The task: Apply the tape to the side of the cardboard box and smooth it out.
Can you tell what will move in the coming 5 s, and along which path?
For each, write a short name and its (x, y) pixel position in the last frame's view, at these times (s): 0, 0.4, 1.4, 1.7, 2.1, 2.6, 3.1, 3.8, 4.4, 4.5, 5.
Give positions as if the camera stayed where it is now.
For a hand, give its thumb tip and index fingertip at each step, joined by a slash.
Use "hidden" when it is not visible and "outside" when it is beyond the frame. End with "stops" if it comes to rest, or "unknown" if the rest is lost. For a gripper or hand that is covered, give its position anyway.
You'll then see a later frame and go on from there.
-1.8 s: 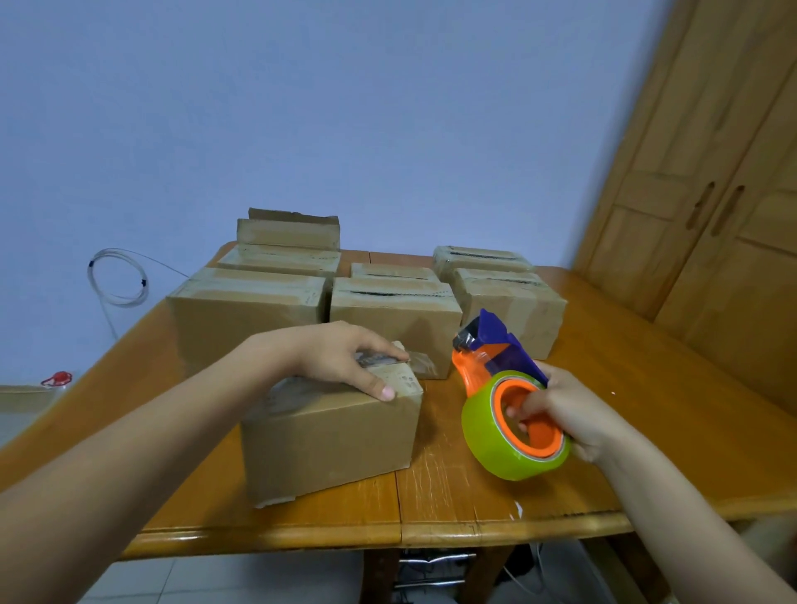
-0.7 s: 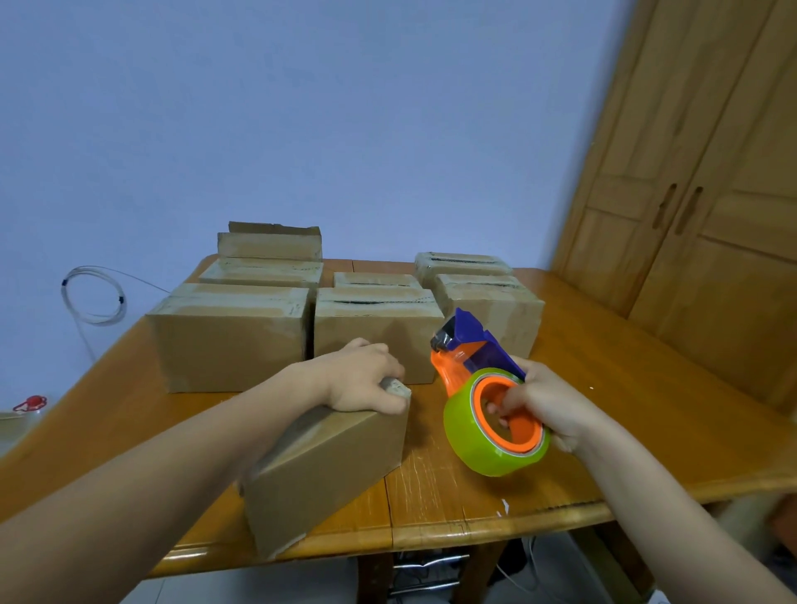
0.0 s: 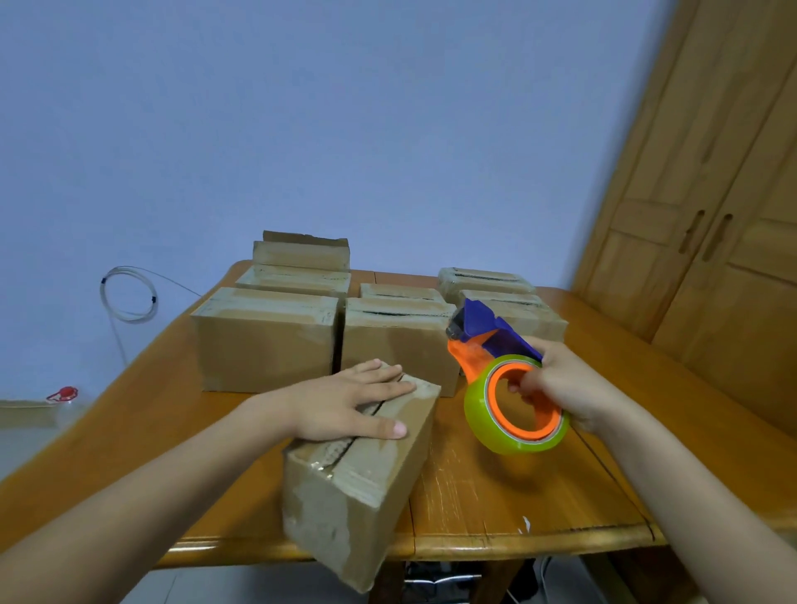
small cardboard box: (359, 473) (373, 465) (373, 465) (373, 465) (373, 465) (373, 465) (373, 465) (373, 465) (373, 465) (372, 469) (294, 449)
blue and orange tape dispenser with green roll: (507, 377) (501, 374) (492, 351) (520, 379) (533, 394) (526, 399) (519, 402) (495, 432) (494, 433) (494, 434) (428, 431)
left hand: (404, 430)/(419, 380) (434, 351)/(420, 304) (386, 323)/(385, 337) (359, 334)/(357, 351) (354, 331)/(351, 340) (349, 348)/(345, 356) (347, 354)/(344, 362) (362, 384)/(360, 387) (393, 336)/(397, 330) (430, 366)/(419, 341) (369, 405)/(380, 351)
right hand: (512, 391)/(486, 359) (511, 375)/(475, 343) (502, 342)/(460, 292) (535, 376)/(492, 330) (549, 415)/(516, 343) (547, 431)/(515, 354) (537, 433)/(509, 358) (510, 473)/(488, 386) (510, 478)/(491, 391) (508, 478)/(489, 391) (428, 479)/(434, 393)

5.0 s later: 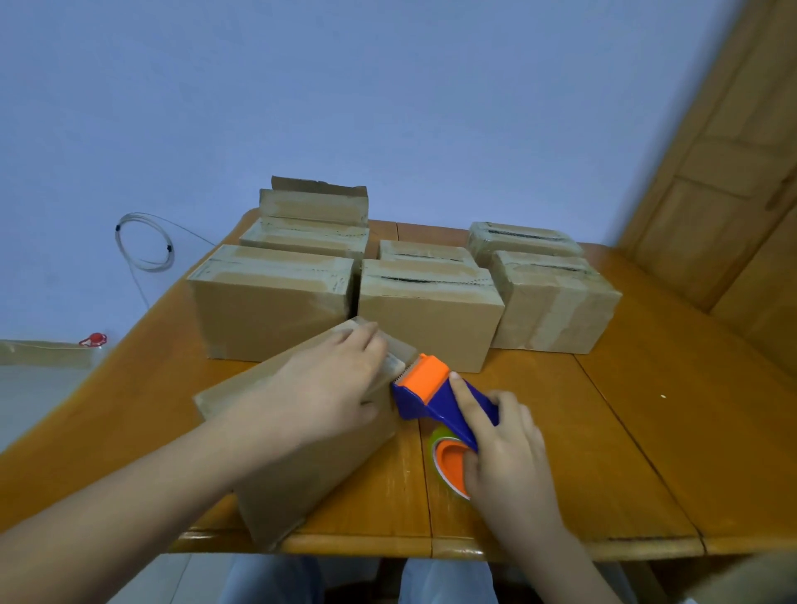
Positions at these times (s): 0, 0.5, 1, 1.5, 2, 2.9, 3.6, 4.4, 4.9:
small cardboard box: (303, 430) (290, 424) (285, 416) (287, 420) (286, 421) (285, 419) (280, 410) (283, 411) (295, 392)
blue and orange tape dispenser with green roll: (451, 421) (439, 419) (452, 429) (459, 441) (467, 454) (447, 438) (452, 427) (512, 418) (508, 418)
left hand: (384, 394)/(398, 330) (372, 391)/(399, 333) (377, 374)/(400, 327) (376, 377)/(396, 330) (376, 383)/(397, 335) (381, 373)/(398, 327) (394, 369)/(380, 342) (383, 396)/(375, 356) (370, 424)/(389, 366)
right hand: (449, 471)/(460, 380) (444, 445)/(442, 385) (454, 484)/(457, 388) (469, 510)/(460, 405) (482, 542)/(463, 415) (448, 450)/(438, 371) (473, 516)/(451, 396) (527, 407)/(490, 353) (513, 414)/(502, 388)

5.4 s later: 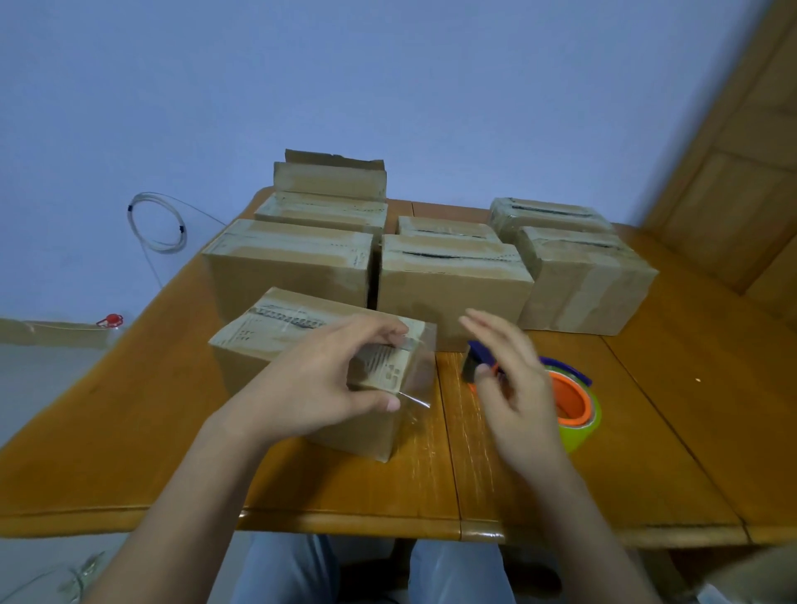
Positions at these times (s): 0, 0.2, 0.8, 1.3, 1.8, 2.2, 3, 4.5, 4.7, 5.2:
left hand: (408, 399)/(414, 332) (396, 355)/(407, 336) (400, 356)/(410, 318) (399, 358)/(410, 323) (401, 357)/(411, 323) stops
right hand: (476, 360)/(460, 311) (437, 392)/(415, 331) (417, 431)/(416, 348) (457, 375)/(447, 337) (428, 333)/(424, 322) (426, 333)/(423, 328) (432, 365)/(420, 331) (400, 404)/(398, 396) (407, 400)/(402, 397) (422, 349)/(412, 336)

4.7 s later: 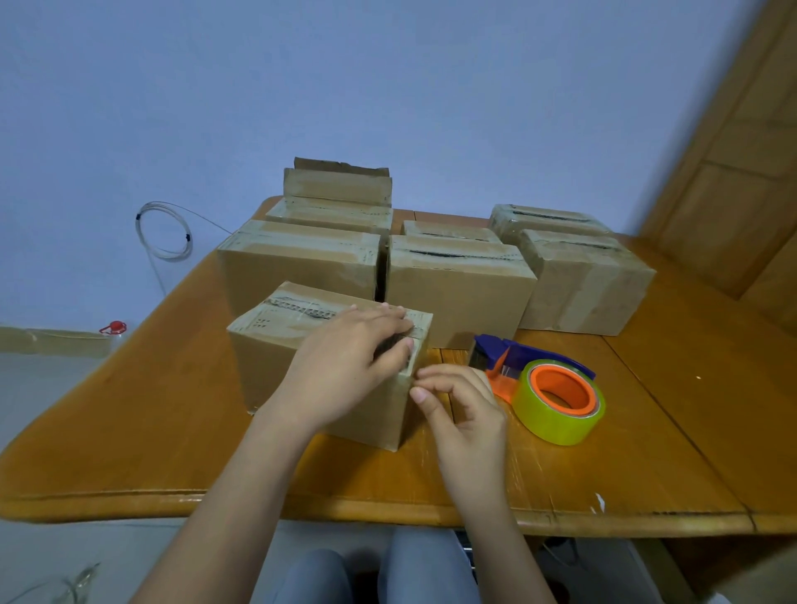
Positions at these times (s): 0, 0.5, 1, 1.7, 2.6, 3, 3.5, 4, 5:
small cardboard box: (330, 364) (328, 363) (327, 362) (327, 363) (326, 363) (342, 372) (371, 401) (384, 403) (383, 401)
left hand: (414, 338)/(415, 318) (416, 339)/(416, 316) (419, 342)/(420, 320) (413, 342)/(421, 318) (416, 342)/(418, 319) (409, 357)/(424, 339) (413, 386)/(418, 378) (398, 431)/(418, 372) (397, 431)/(417, 371)
right hand: (419, 384)/(413, 382) (433, 334)/(423, 322) (398, 378)/(401, 344) (396, 390)/(399, 344) (399, 378)/(401, 351) (442, 320)/(415, 309) (443, 377)/(415, 342) (442, 430)/(417, 365) (441, 419)/(416, 358)

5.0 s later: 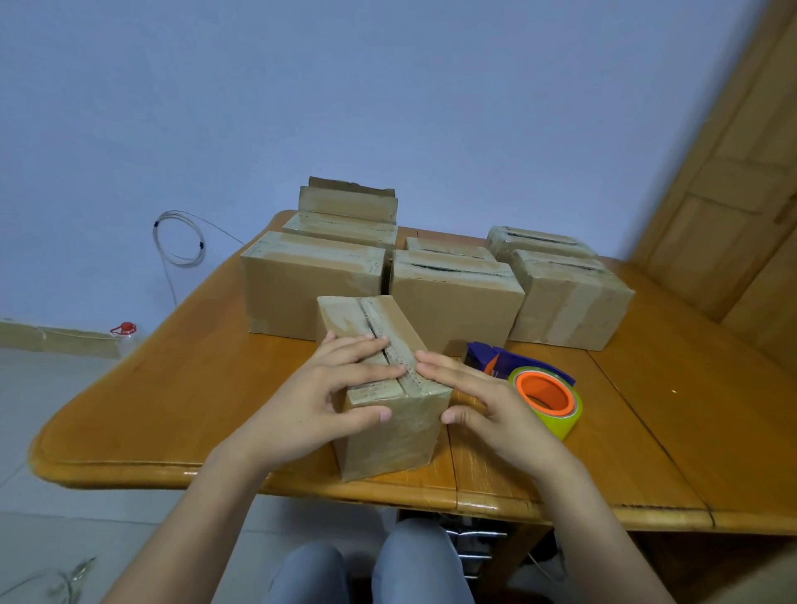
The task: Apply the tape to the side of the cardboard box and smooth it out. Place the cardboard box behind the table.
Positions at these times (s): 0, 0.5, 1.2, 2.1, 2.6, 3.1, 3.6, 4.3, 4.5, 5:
small cardboard box: (385, 387) (384, 389) (406, 393) (441, 413) (465, 399) stops
blue and orange tape dispenser with green roll: (530, 390) (530, 390) (530, 390) (541, 387) (566, 287) (549, 274) (553, 259) (590, 282) (584, 294) (583, 320)
left hand: (396, 412)/(415, 363) (396, 413)/(413, 366) (405, 379)/(425, 351) (482, 385)/(491, 335) (516, 291)/(501, 250) (503, 247)/(485, 248) (489, 231)/(479, 232) (437, 236)/(427, 248) (429, 253)/(423, 261) (413, 287)/(409, 296)
right hand: (434, 410)/(414, 354) (425, 431)/(411, 361) (439, 395)/(424, 370) (550, 372)/(526, 352) (584, 268)/(555, 238) (571, 262)/(538, 225) (586, 252)/(538, 195) (606, 277)/(585, 231) (593, 297)/(579, 243) (603, 322)/(578, 273)

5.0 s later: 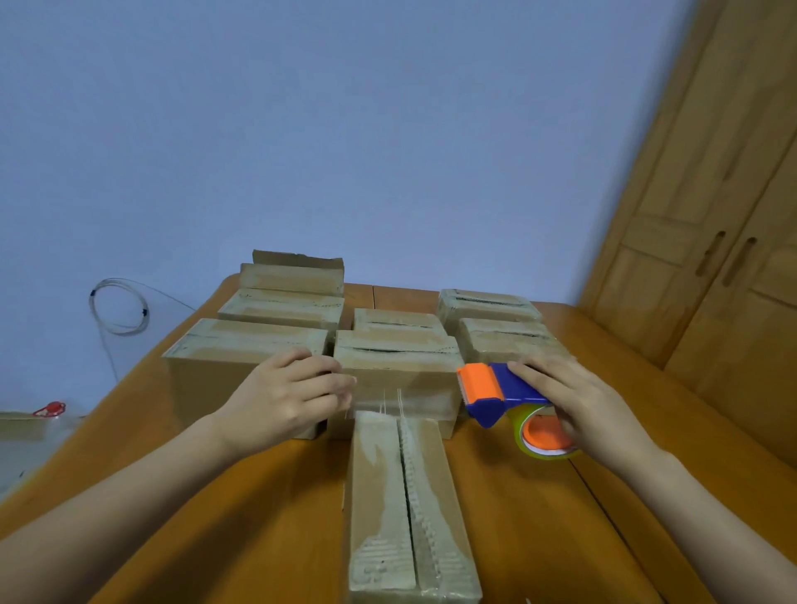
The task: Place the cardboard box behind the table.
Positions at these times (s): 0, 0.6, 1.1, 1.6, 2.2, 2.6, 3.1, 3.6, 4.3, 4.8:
small cardboard box: (410, 519) (410, 519) (410, 519) (410, 519) (410, 519) (410, 519) (410, 519) (390, 536) (358, 524) (337, 518)
blue and orange tape dispenser with green roll: (523, 408) (510, 421) (500, 431) (483, 455) (481, 458) (481, 458) (481, 458) (470, 459) (467, 460) (459, 466)
left hand: (345, 391)/(343, 398) (345, 395)/(346, 400) (346, 403)/(342, 410) (348, 428)/(351, 428) (330, 462)/(340, 416) (342, 471)/(349, 411) (340, 484)/(351, 434) (374, 420)/(343, 382) (374, 459)/(337, 399) (408, 431)/(392, 355)
right hand: (544, 407)/(513, 362) (526, 429)/(502, 377) (514, 450)/(494, 390) (506, 464)/(483, 412) (499, 474)/(482, 417) (501, 477)/(486, 420) (504, 477)/(486, 419) (488, 478)/(480, 422) (483, 488)/(481, 425) (478, 502)/(474, 428)

